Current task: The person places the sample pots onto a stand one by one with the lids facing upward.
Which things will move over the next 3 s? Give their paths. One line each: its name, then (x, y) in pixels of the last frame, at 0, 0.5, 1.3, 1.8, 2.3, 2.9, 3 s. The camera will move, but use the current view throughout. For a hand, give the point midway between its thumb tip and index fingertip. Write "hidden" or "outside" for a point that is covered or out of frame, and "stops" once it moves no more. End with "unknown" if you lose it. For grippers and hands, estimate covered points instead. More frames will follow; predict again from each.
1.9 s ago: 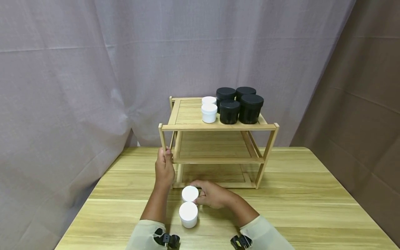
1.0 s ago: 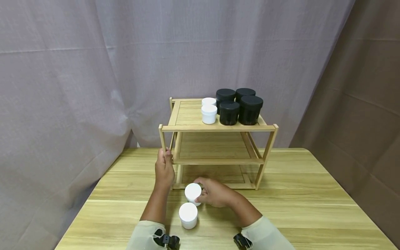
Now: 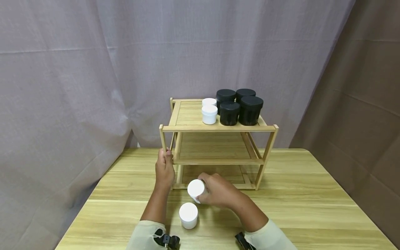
white plastic sample pot with lid: (196, 190) (195, 188) (196, 180) (194, 175) (197, 170) (195, 156) (195, 153)
right hand: (205, 190) (204, 187) (202, 179) (202, 174) (204, 168) (203, 154) (203, 150)

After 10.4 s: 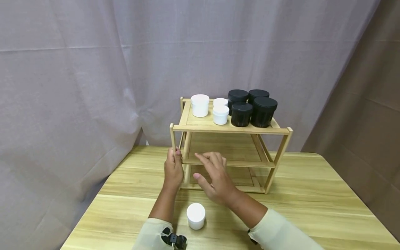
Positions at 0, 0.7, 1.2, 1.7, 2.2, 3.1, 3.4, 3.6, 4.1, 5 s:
white plastic sample pot with lid: (196, 216) (196, 216) (196, 216) (196, 216) (196, 216) (196, 216) (196, 216) (195, 216) (196, 216) (197, 207)
right hand: (202, 163) (201, 184) (201, 191) (199, 201) (198, 209) (202, 216) (202, 216) (201, 215) (202, 215) (203, 207)

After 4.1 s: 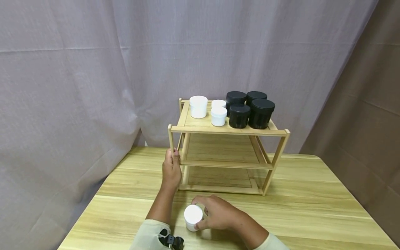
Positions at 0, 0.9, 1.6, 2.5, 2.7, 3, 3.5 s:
white plastic sample pot with lid: (193, 217) (195, 208) (200, 200) (202, 183) (201, 178) (200, 170) (197, 156)
right hand: (199, 216) (201, 208) (205, 200) (208, 182) (207, 176) (206, 168) (205, 154)

